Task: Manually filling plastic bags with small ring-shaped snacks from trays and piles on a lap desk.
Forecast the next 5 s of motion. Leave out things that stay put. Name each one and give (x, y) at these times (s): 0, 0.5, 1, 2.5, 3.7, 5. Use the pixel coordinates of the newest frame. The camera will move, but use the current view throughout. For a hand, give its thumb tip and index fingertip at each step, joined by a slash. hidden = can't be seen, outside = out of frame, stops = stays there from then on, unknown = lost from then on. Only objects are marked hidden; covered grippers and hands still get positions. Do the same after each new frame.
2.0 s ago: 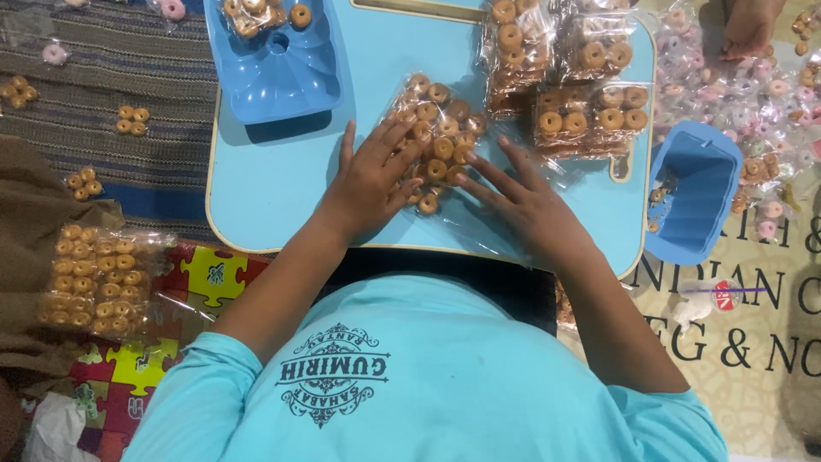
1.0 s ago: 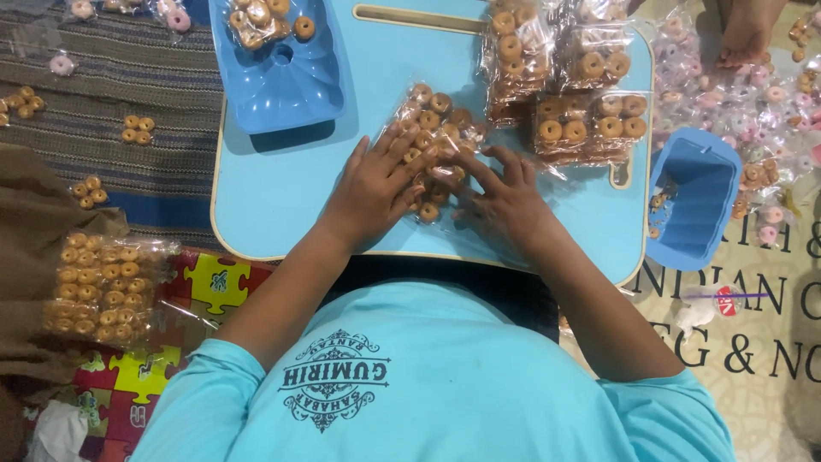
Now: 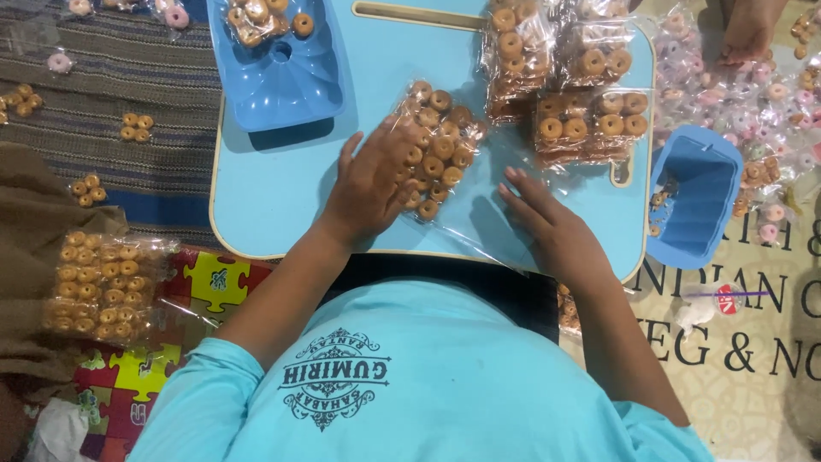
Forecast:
small packet of ring snacks: (257, 17) (257, 17) (294, 56) (557, 226) (447, 192) hidden
left hand: (418, 181)/(417, 135) (263, 47)/outside (292, 61)/(292, 50) (400, 170)/(412, 144) (385, 159)/(403, 145) (437, 209)/(445, 157)
right hand: (520, 221)/(499, 190) (584, 220)/(576, 213) (576, 218)/(569, 210) (562, 234)/(599, 208) (480, 199)/(482, 178) (482, 227)/(452, 203)

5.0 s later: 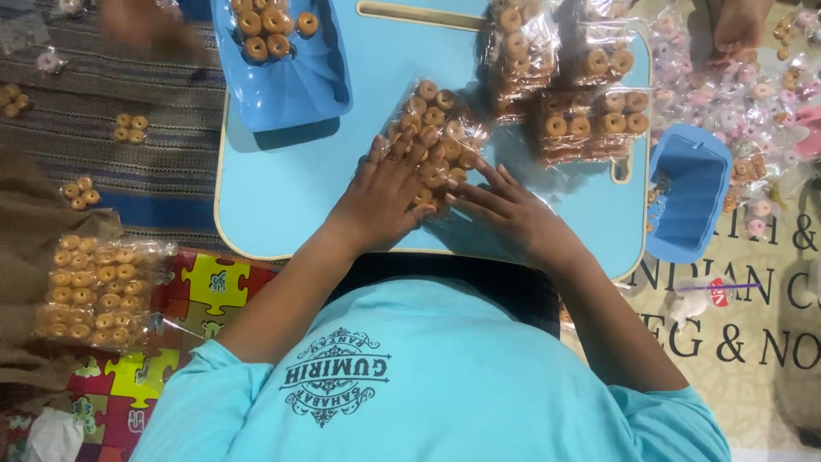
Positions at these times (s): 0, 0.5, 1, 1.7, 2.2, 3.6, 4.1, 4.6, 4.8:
clear bag filled with ring snacks: (431, 151) (430, 150) (430, 148) (429, 149) (428, 149) (439, 168) (435, 174) (443, 179) (446, 187)
left hand: (434, 207)/(442, 154) (438, 216)/(451, 164) (438, 216)/(449, 166) (438, 221)/(449, 166) (437, 222)/(450, 167) (422, 267)/(431, 262) (399, 258)/(409, 255) (381, 242)/(380, 242) (396, 252)/(390, 251)
right hand: (479, 224)/(449, 200) (469, 204)/(455, 167) (480, 215)/(458, 188) (492, 201)/(471, 169) (489, 195)/(461, 166) (548, 252)/(531, 235) (515, 272)/(502, 240) (497, 256)/(485, 247) (510, 260)/(498, 249)

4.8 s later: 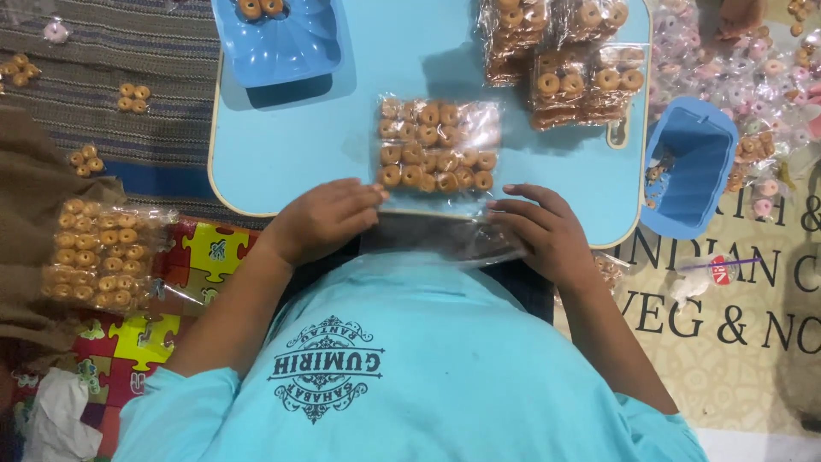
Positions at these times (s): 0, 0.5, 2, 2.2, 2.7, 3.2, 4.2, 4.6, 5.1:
clear bag filled with ring snacks: (437, 151) (445, 164) (436, 161) (432, 164) (431, 169) (421, 188) (463, 204) (489, 205) (760, 263)
left hand: (384, 214)/(377, 213) (378, 209)/(376, 210) (386, 168)/(386, 158) (386, 163)/(385, 161) (376, 163)/(376, 161) (348, 220)/(374, 186) (414, 206)/(415, 192) (424, 205)/(427, 185) (365, 147)/(369, 128)
right hand: (502, 229)/(489, 216) (505, 222)/(497, 215) (507, 185)/(487, 167) (499, 174)/(491, 167) (503, 183)/(492, 170) (480, 237)/(472, 189) (525, 221)/(511, 198) (544, 222)/(546, 199) (807, 301)/(800, 283)

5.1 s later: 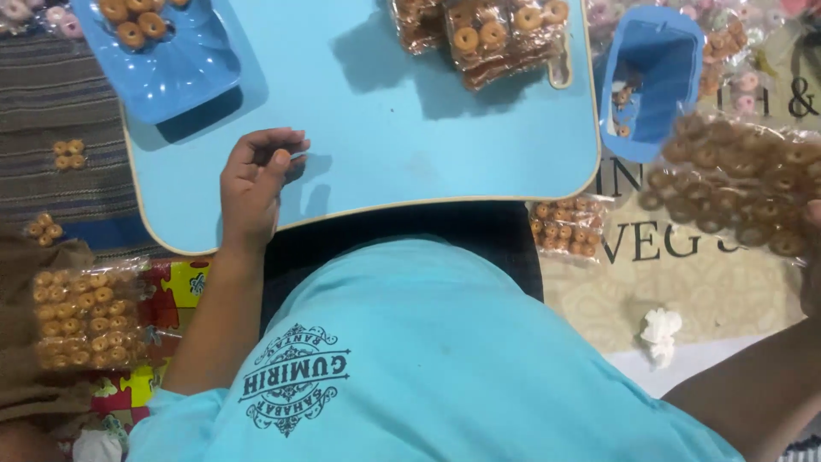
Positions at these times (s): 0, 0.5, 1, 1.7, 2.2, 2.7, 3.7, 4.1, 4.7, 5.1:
clear bag filled with ring snacks: (738, 184) (567, 231) (570, 230) (582, 215) (582, 215) (578, 236) stops
empty clear plastic bag: hidden hidden hidden hidden hidden hidden hidden hidden (257, 187) (358, 104)
left hand: (286, 156)/(286, 135) (291, 158)/(286, 139) (285, 160)/(281, 139) (282, 159)/(280, 139) (280, 158)/(280, 139) (173, 169)/(96, 153) (252, 341)/(216, 351) (214, 350)/(215, 353) (124, 228)/(205, 231) (305, 134)/(342, 144)
right hand: (794, 213)/(785, 195) (589, 232)/(598, 227) (606, 236)/(626, 229) (581, 226)/(595, 241) (580, 235)/(605, 247) (538, 209)/(565, 232) (492, 170)/(487, 150) (493, 172)/(489, 152) (488, 180)/(493, 141) (492, 123)/(403, 104)

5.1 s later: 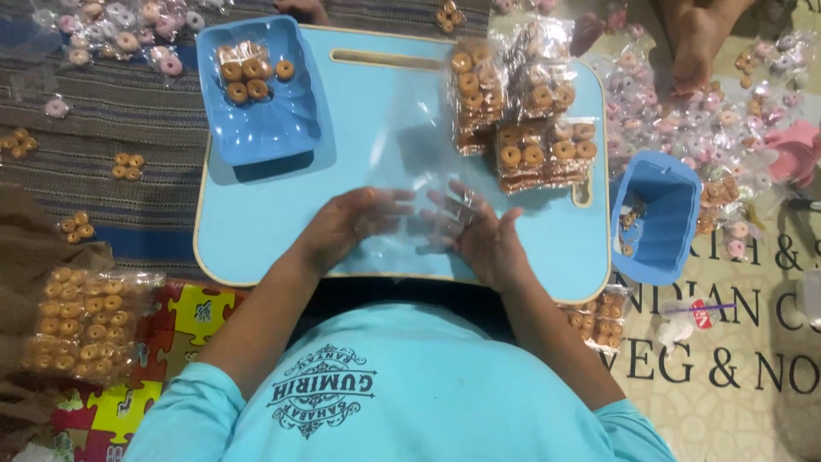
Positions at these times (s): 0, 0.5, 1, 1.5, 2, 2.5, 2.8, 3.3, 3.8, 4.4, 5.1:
empty clear plastic bag: (418, 173) (423, 190) (404, 162) (400, 167) (410, 191) (436, 219) (442, 225) (453, 218) (343, 168) (378, 186) (404, 209)
left hand: (371, 190)/(396, 203) (372, 187)/(385, 166) (357, 180)/(381, 164) (370, 231)/(384, 198) (406, 283)/(406, 252) (349, 252)/(344, 228) (362, 214)/(336, 155) (374, 226)/(376, 193) (364, 238)/(362, 248) (444, 280)/(438, 218) (426, 254)/(425, 220)
right hand: (529, 208)/(452, 179) (472, 230)/(456, 189) (481, 224)/(464, 188) (494, 205)/(467, 190) (500, 204)/(463, 191) (523, 236)/(516, 221) (528, 245)/(510, 221) (566, 247)/(549, 227) (551, 227)/(546, 197) (548, 219)/(538, 200) (543, 220)/(533, 200)

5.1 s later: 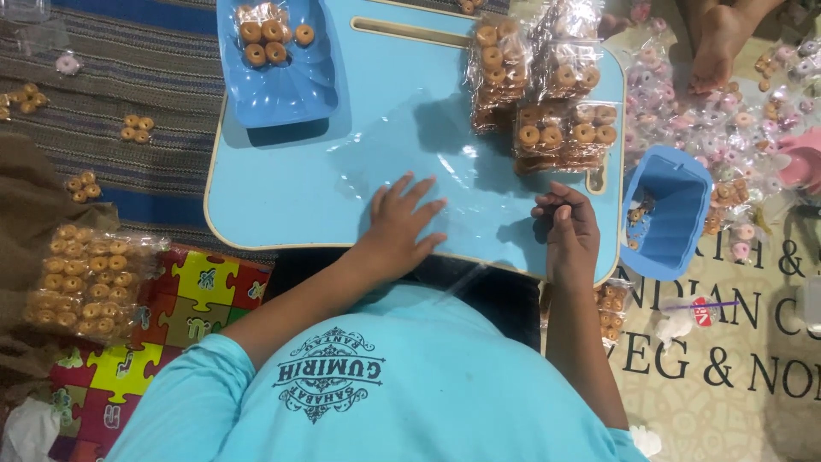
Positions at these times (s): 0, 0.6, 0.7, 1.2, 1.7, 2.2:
small packet of ring snacks: (260, 18) (260, 18) (262, 12) (287, 35) (313, 129) (334, 202)
small packet of four ring snacks: (264, 42) (264, 42) (264, 42) (294, 62) (311, 105) (311, 105)
left hand: (441, 236)/(443, 202) (280, 66)/(278, 18) (255, 48)/outside (292, 64)/(285, 34) (325, 130)/(317, 120) (326, 169)/(334, 168)

